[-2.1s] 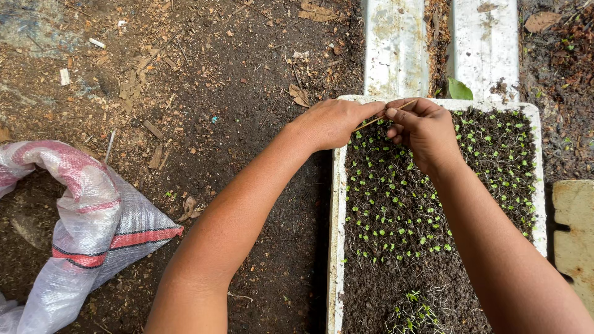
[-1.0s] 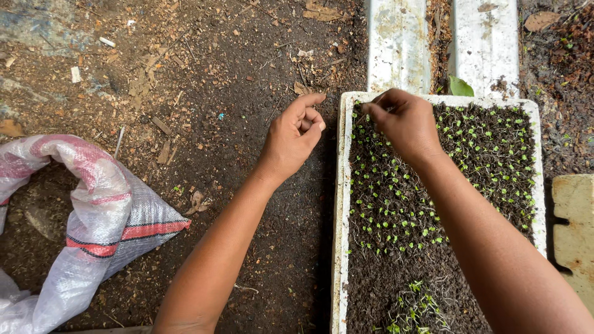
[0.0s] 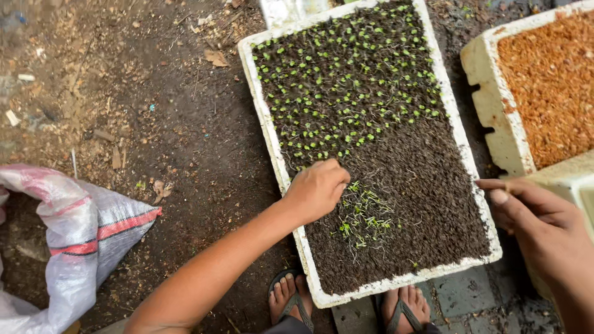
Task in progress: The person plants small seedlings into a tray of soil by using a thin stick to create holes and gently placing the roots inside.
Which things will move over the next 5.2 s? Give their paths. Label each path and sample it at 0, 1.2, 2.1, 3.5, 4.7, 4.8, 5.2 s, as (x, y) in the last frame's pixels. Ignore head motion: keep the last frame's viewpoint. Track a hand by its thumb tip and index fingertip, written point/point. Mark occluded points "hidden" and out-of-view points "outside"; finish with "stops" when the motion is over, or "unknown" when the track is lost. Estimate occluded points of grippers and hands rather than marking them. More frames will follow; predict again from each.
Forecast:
thin wooden stick: hidden (480, 217) (454, 227) (325, 135) (303, 133) (304, 134) (292, 141)
small green seedling: hidden (423, 217) (406, 224) hidden hidden hidden hidden
left hand: (344, 184)/(346, 186) (416, 222)/(420, 219) (401, 230)/(406, 226) (273, 163)/(296, 130) (277, 141)/(296, 116) (278, 140)/(297, 116) (271, 142)/(291, 115)
right hand: (495, 195)/(482, 180) (447, 230)/(440, 190) (416, 242)/(415, 204) (334, 132)/(324, 127) (307, 127)/(306, 123) (308, 127)/(306, 124) (299, 141)/(293, 138)

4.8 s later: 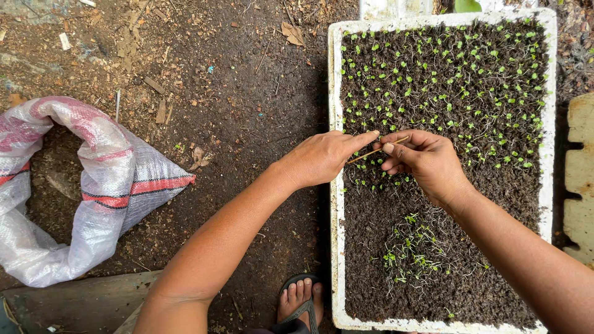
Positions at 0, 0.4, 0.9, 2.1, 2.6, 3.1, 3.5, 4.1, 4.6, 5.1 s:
thin wooden stick: (377, 150) (364, 156) (400, 152) (516, 249) (529, 251) (496, 289) (489, 262) (430, 179) (383, 164) (381, 164)
small green seedling: hidden hidden hidden hidden (457, 236) (466, 259) (415, 224) hidden hidden hidden
left hand: (346, 150)/(377, 130) (339, 149)/(371, 127) (339, 137)/(336, 135) (425, 220)/(423, 224) (449, 233)/(455, 234) (461, 254)/(462, 248) (410, 221)/(412, 218) (340, 170)/(352, 166) (343, 169)/(369, 160) (345, 167)/(371, 161)
right hand: (384, 145)/(382, 140) (373, 159)/(367, 153) (406, 157)/(405, 149) (534, 252)/(528, 240) (557, 249)/(545, 239) (481, 275)/(463, 246) (463, 271)/(458, 256) (453, 170)/(431, 160) (393, 157)/(384, 152) (393, 156)/(384, 152)

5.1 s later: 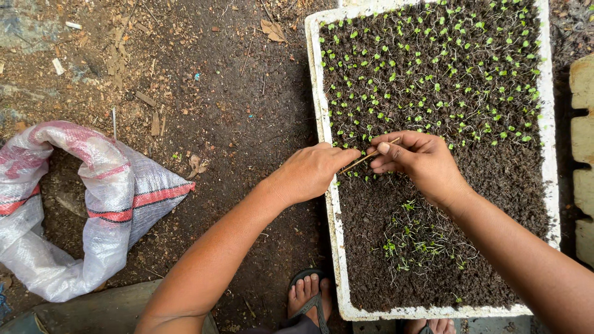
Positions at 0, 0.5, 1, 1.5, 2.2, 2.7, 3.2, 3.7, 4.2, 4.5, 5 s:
thin wooden stick: (369, 155) (364, 156) (360, 158) (565, 187) outside outside (569, 272) (543, 276) (545, 280) (548, 277) (557, 278)
small green seedling: hidden hidden hidden hidden hidden (469, 261) (519, 284) (514, 268) (503, 270) (512, 266) (508, 261)
left hand: (334, 161)/(360, 152) (333, 161)/(357, 154) (326, 137)/(337, 129) (375, 181)/(380, 181) (407, 207)/(401, 206) (468, 259)/(465, 258) (515, 283)/(514, 283) (530, 297)/(528, 264) (504, 264)/(507, 259) (510, 273)/(512, 250) (501, 266)/(508, 230)
right hand: (380, 145)/(371, 142) (374, 150)/(367, 145) (369, 153)/(366, 149) outside/(591, 171) outside (570, 270)/(548, 257) (543, 297)/(547, 276) (506, 274)/(500, 266) (510, 276)/(510, 268) (516, 273)/(520, 266) (517, 269)/(521, 266)

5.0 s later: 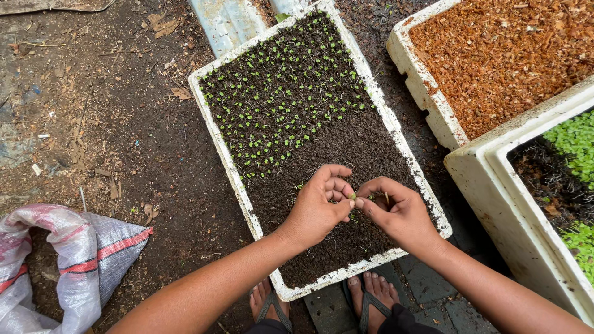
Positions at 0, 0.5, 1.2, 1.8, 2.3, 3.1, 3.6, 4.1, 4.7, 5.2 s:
thin wooden stick: (387, 198) (378, 198) (392, 205) hidden hidden (359, 141) (264, 164) (258, 167) stops
small green seedling: (354, 198) (356, 198) (353, 190) (272, 144) (256, 149) hidden hidden hidden hidden hidden
left hand: (351, 204)/(350, 175) (354, 199)/(349, 176) (348, 194)/(347, 167) (266, 146)/(270, 141) (251, 151)/(254, 148) (212, 178)/(212, 162) (240, 188)/(250, 170) (239, 181)/(249, 163) (242, 181)/(250, 163) (222, 174)/(230, 168)
right hand: (361, 201)/(360, 198) (357, 200)/(358, 198) (370, 185)/(373, 182) (363, 222)/(369, 219) (382, 171)/(369, 172) (367, 133)/(365, 129) (267, 160)/(265, 154) (261, 164)/(258, 161) stops

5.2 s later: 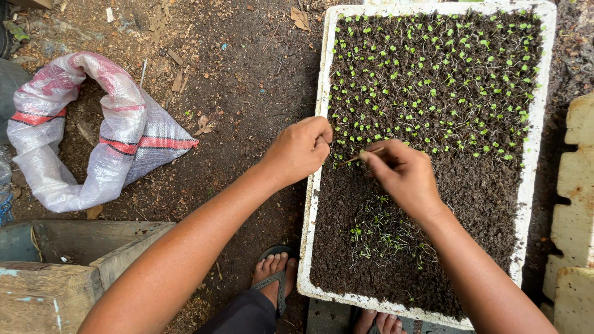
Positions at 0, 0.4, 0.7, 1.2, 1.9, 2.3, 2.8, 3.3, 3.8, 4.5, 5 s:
thin wooden stick: (364, 156) (438, 170) (435, 199) (422, 200) (492, 225) (486, 189) (449, 155) (444, 154) (441, 153) (444, 159) (495, 201)
small green seedling: hidden hidden hidden hidden (394, 163) (387, 146) hidden hidden hidden hidden hidden
left hand: (319, 142)/(330, 140) (354, 177)/(355, 181) (381, 187)/(383, 187) (380, 194)/(382, 192) (377, 180)/(381, 185) (380, 143)/(386, 147) (402, 160)/(399, 166) (401, 151)/(397, 160) (403, 152)/(399, 157) (403, 140)/(397, 148) (384, 180)/(379, 186)
right hand: (366, 159)/(367, 152) (449, 173)/(450, 163) (446, 207)/(445, 193) (431, 207)/(430, 197) (509, 215)/(504, 204) (504, 192)/(499, 184) (459, 149)/(457, 143) (455, 148)/(452, 142) (450, 148)/(448, 143) (448, 156)/(451, 152) (510, 206)/(512, 196)

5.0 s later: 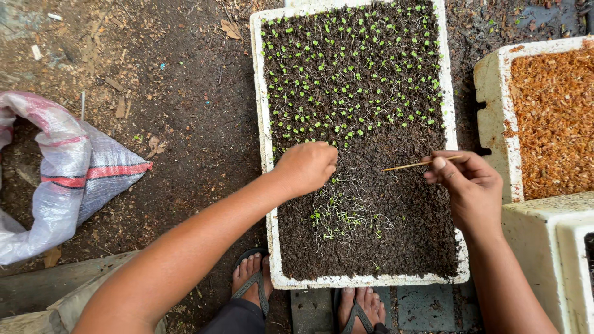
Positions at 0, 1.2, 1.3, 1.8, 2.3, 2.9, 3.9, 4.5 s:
thin wooden stick: (423, 162) (381, 180) (384, 180) (403, 186) (421, 202) (452, 200) (396, 129) (390, 131)
small green seedling: hidden hidden hidden hidden (388, 209) (372, 195) hidden hidden
left hand: (332, 165)/(329, 171) (341, 179)/(339, 182) (341, 179)/(339, 180) (344, 187)/(344, 186) (381, 210)/(381, 210) (363, 189)/(370, 189) (357, 140)/(356, 143) (358, 136)/(353, 141)
right hand: (435, 164)/(436, 155) (392, 177)/(389, 169) (393, 177)/(391, 169) (414, 173)/(411, 167) (393, 212)/(386, 182) (425, 201)/(422, 196) (403, 125)/(404, 119) (399, 125)/(398, 119)

